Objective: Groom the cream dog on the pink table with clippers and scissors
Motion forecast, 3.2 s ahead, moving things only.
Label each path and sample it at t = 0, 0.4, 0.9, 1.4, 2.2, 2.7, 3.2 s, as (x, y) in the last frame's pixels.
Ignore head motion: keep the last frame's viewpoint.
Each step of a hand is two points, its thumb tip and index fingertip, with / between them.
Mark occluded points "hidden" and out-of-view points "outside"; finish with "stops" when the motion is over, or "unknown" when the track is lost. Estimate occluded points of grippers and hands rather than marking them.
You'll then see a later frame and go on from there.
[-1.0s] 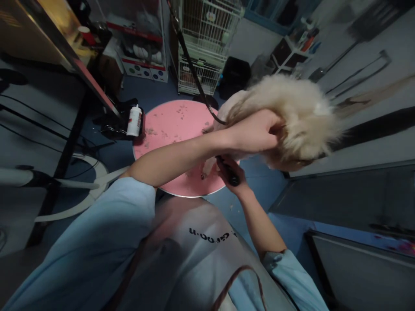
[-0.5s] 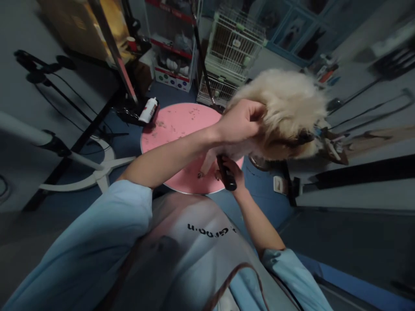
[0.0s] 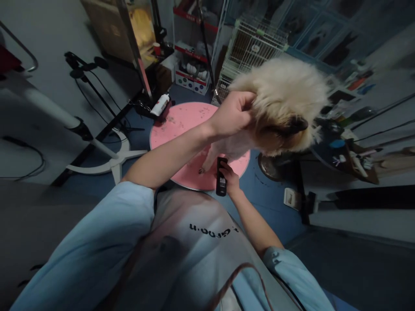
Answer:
black and white electric clippers: (222, 176) (231, 171) (250, 160) (236, 166) (257, 160) (260, 159) (237, 177)
fluffy cream dog: (266, 112) (272, 109) (268, 107) (273, 104) (267, 106) (260, 110) (265, 108)
left hand: (260, 101)/(252, 105) (270, 109)/(255, 113) (267, 104)/(256, 110) (272, 104)/(262, 109) (253, 86)/(255, 85) (237, 87)/(239, 91) (243, 91)/(239, 93)
right hand: (219, 170)/(216, 166) (222, 169)/(223, 163) (239, 162)/(241, 152) (230, 162)/(235, 151) (250, 162)/(249, 153) (251, 162)/(251, 153) (234, 176)/(230, 171)

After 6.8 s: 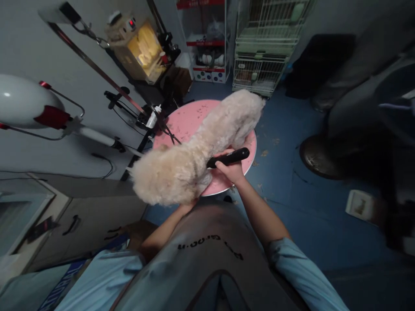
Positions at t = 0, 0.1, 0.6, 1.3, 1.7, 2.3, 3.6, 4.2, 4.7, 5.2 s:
black and white electric clippers: (229, 158) (223, 163) (216, 176) (210, 199) (206, 202) (206, 208) (172, 178) (180, 182) (173, 196) (165, 198)
fluffy cream dog: hidden hidden (201, 148) (205, 151) (203, 152) (198, 152) hidden (194, 152) (204, 150) (199, 159)
right hand: (214, 163)/(217, 157) (212, 169)/(215, 163) (205, 181)/(209, 175) (198, 197)/(205, 192) (195, 201)/(200, 199) (199, 206)/(202, 207) (166, 183)/(173, 181) (176, 185)/(182, 185) (170, 194)/(174, 195) (161, 193)/(170, 191)

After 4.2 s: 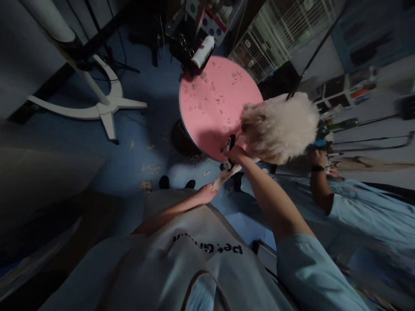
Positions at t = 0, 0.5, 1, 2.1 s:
black and white electric clippers: (230, 151) (222, 163) (231, 164) (247, 180)
fluffy cream dog: (276, 130) (287, 131) (285, 138) (288, 135)
left hand: (216, 191)/(216, 193) (219, 191)/(217, 193) (225, 191)/(219, 192) (232, 198)/(222, 199)
right hand: (224, 153)/(228, 154) (218, 161)/(222, 162) (230, 160)/(232, 159) (251, 179)/(247, 172)

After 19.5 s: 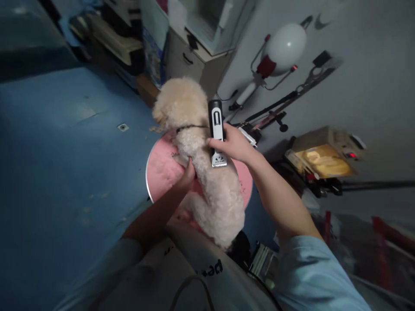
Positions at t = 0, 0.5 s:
black and white electric clippers: (217, 133) (230, 160)
fluffy cream dog: (204, 160) (196, 163)
left hand: (191, 154)/(206, 155) (189, 169)/(199, 175)
right hand: (208, 143)/(214, 137) (218, 171)/(224, 163)

